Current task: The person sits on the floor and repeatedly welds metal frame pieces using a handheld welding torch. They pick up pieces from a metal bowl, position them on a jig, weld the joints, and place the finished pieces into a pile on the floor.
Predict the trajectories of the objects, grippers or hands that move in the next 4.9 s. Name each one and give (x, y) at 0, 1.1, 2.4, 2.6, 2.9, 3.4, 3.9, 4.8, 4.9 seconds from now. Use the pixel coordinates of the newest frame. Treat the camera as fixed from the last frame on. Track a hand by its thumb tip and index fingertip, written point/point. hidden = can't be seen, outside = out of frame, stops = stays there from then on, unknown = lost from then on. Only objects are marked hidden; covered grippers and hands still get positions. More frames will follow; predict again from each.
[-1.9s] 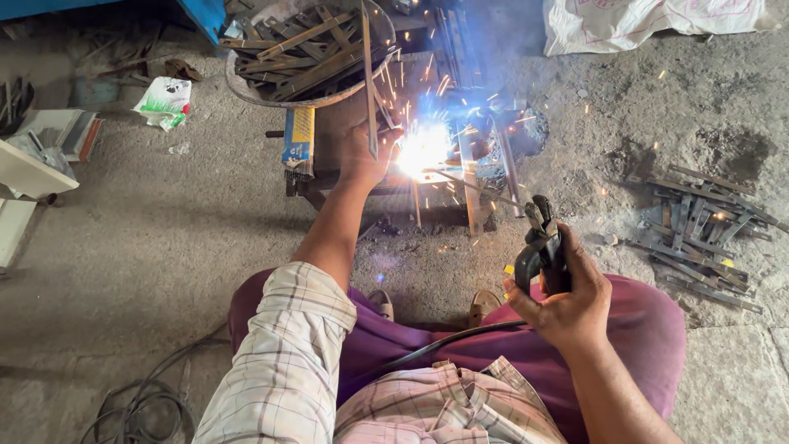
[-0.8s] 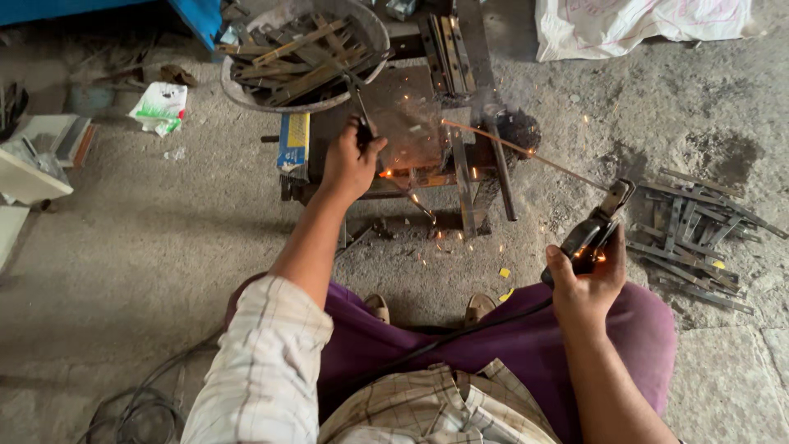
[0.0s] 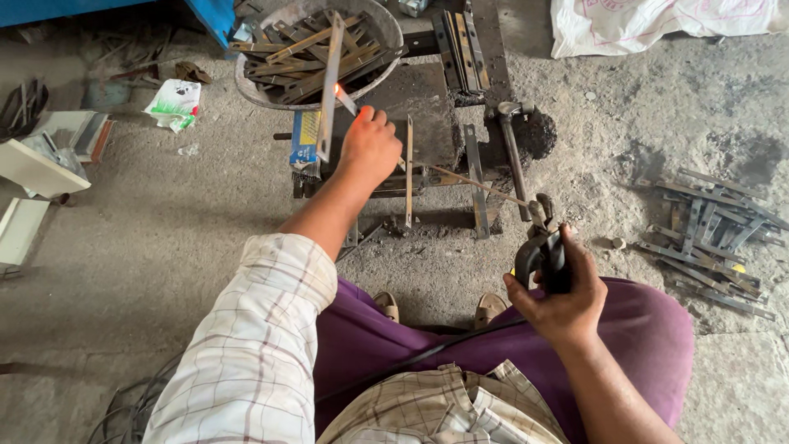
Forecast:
black welding electrode holder: (546, 250) (546, 242) (682, 235) (734, 300) (684, 371) (715, 381) stops
welded H-shaped metal frame: (369, 130) (397, 129) (376, 127) (350, 151) (404, 193) (768, 230) hidden hidden hidden
left hand: (388, 146)/(381, 150) (409, 146)/(406, 142) (397, 148)/(392, 149) (372, 164)/(375, 159) (431, 209)/(446, 196) (595, 195)/(598, 174) (453, 242)/(454, 230) (449, 272)/(455, 264) (449, 272)/(452, 262)
right hand: (510, 277)/(562, 230) (506, 276)/(556, 221) (647, 242)/(684, 223) (770, 288)/(732, 280) (693, 364)/(672, 362) (733, 388)/(725, 412) (615, 202)/(612, 221) (350, 110)/(338, 90) (354, 106)/(344, 93)

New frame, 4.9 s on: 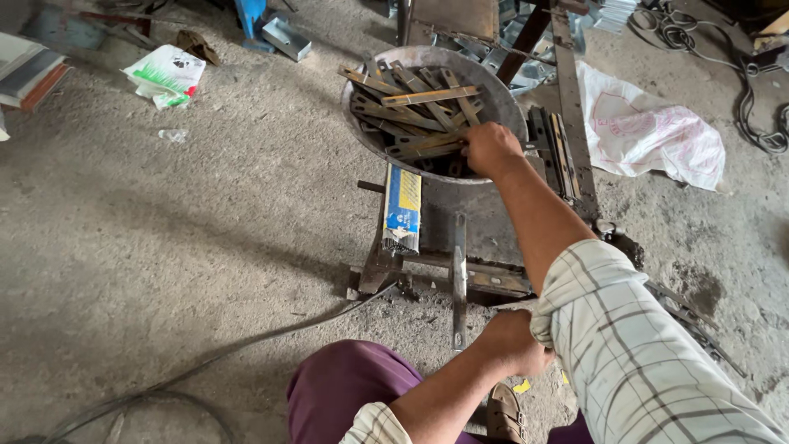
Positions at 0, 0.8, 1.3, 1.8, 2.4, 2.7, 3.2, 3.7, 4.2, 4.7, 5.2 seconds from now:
rusty flat metal strip: hidden (529, 299) (463, 260) (453, 256) (459, 258) (459, 257) (456, 255) (456, 255) (456, 255) (457, 258) (459, 262)
gray flat metal strip: hidden (540, 294) (601, 308) (595, 301) (600, 295) (599, 290) (592, 292) (590, 292) (584, 289) (559, 268) (555, 270)
left hand: (554, 350)/(550, 339) (527, 299)/(528, 298) (448, 275)/(435, 243) (439, 271)/(423, 243) (443, 276)/(431, 247) (456, 274)/(431, 246) (446, 271)/(430, 238) (445, 270)/(430, 239) (446, 270)/(429, 238) (438, 253)/(412, 234) (428, 252)/(410, 233)
right hand: (466, 153)/(455, 135) (539, 286)/(538, 283) (602, 317)/(598, 305) (596, 311)/(587, 308) (600, 305)/(589, 293) (602, 301)/(588, 292) (595, 302)/(582, 293) (594, 302)/(581, 292) (582, 303)/(581, 295) (556, 292)/(564, 277) (550, 288)/(559, 272)

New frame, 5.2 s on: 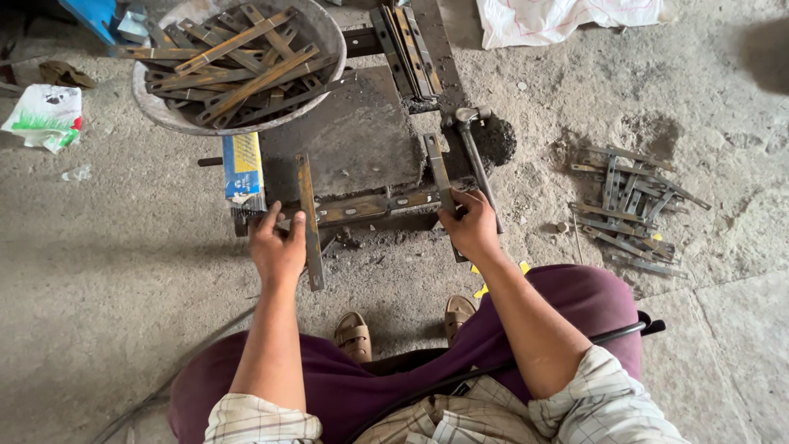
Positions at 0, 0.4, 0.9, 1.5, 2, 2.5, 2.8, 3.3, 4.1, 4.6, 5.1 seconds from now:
gray flat metal strip: (444, 191) (444, 189) (484, 185) (512, 173) (498, 175) (482, 188) (447, 196) stops
left hand: (301, 218)/(281, 205) (294, 217)/(274, 206) (326, 201)/(310, 183) (442, 223)/(437, 178) (443, 173)/(440, 137) (440, 372)/(449, 347) (436, 320)/(433, 300) (427, 317)/(423, 298) (425, 315)/(421, 293) (425, 193)/(424, 191) (407, 94)/(388, 94)
right hand: (441, 212)/(450, 192) (441, 212)/(451, 192) (477, 195)/(477, 190) (500, 186)/(501, 175) (485, 189)/(490, 179) (472, 206)/(476, 195) (442, 218)/(451, 197) (438, 215)/(450, 196) (438, 209)/(456, 191) (468, 198)/(475, 186) (463, 201)/(464, 192)

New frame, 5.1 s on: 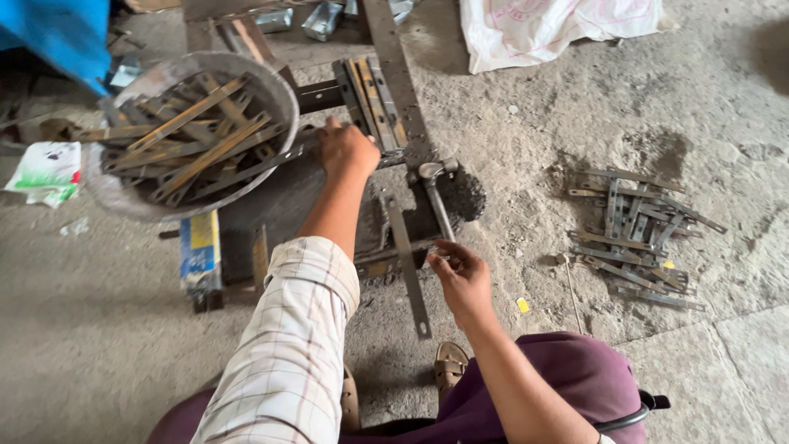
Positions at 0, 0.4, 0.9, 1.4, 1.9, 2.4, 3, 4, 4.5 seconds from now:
rusty flat metal strip: (261, 269) (261, 269) (261, 269) (261, 269) (261, 269) (261, 269) (261, 269) (269, 295) (271, 296)
dark slotted metal crossbar: (349, 99) (346, 107) (354, 108) (411, 292) (387, 309) (342, 274) (340, 272) (329, 284) (328, 282)
left hand: (371, 138)/(352, 138) (367, 122)/(346, 121) (373, 116)/(367, 120) (387, 313)/(398, 292) (376, 328)/(384, 312) (342, 283)/(342, 263) (344, 278)/(347, 261) (289, 299)/(285, 251) (288, 296)/(285, 251)
right hand: (432, 257)/(435, 245) (430, 265)/(431, 254) (428, 261)/(426, 251) (475, 240)/(448, 229) (442, 271)/(431, 286) (462, 244)/(457, 252) (448, 250)/(447, 252) (392, 281)/(380, 239) (398, 273)/(372, 238)

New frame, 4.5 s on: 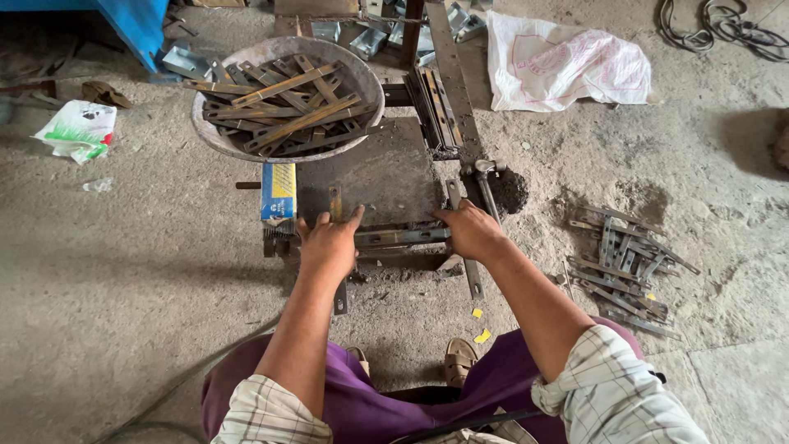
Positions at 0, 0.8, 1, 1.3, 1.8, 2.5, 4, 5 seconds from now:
black welding electrode holder: hidden hidden hidden (661, 387) (769, 317) (630, 308) (640, 303) (635, 304)
gray flat metal strip: (465, 242) (464, 242) (470, 225) stops
dark slotted metal crossbar: (397, 237) (400, 239) (402, 232) (402, 228) (410, 228) (406, 220) (406, 213) (406, 212)
left hand: (354, 248)/(360, 207) (359, 251)/(364, 212) (395, 263)/(399, 227) (412, 270)/(413, 226) (419, 272)/(417, 228) (412, 255)/(407, 227) (414, 246)/(411, 218) (412, 246)/(410, 219)
right hand: (454, 242)/(433, 209) (450, 243)/(451, 195) (552, 257)/(569, 241) (653, 342)/(638, 375) (764, 334)/(729, 312) (577, 321)/(608, 303) (595, 320)/(613, 295) (588, 323)/(608, 298)

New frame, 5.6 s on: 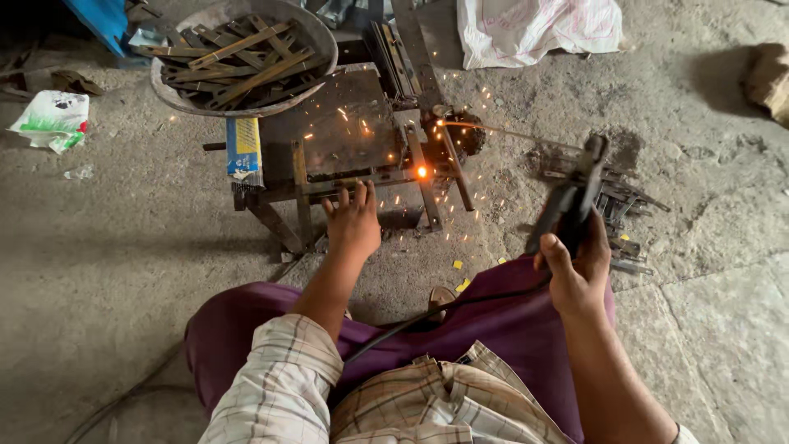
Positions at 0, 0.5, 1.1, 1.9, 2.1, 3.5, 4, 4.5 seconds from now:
black welding electrode holder: (574, 203) (266, 340) (219, 307) (218, 305) (216, 304) (410, 190) (557, 194) (550, 184)
rusty flat metal strip: (301, 192) (301, 192) (301, 192) (301, 192) (301, 192) (301, 192) (306, 197) (327, 146)
gray flat metal strip: (422, 174) (422, 174) (422, 174) (422, 174) (422, 174) (422, 174) (426, 181) (403, 144)
dark slotted metal crossbar: (361, 181) (365, 193) (367, 191) (367, 188) (368, 188) (362, 187) (366, 186) (362, 140)
left hand: (368, 219)/(366, 180) (370, 224)/(369, 192) (379, 230)/(370, 192) (380, 229)/(372, 191) (380, 229)/(374, 190) (376, 220)/(372, 192) (375, 188)/(378, 187) (367, 154)/(367, 148)
right hand: (544, 237)/(559, 204) (315, 366)/(281, 334) (256, 341)/(224, 308) (257, 337)/(228, 305) (256, 337)/(228, 303) (417, 206)/(412, 189) (581, 188)/(552, 190) (527, 196)/(555, 168)

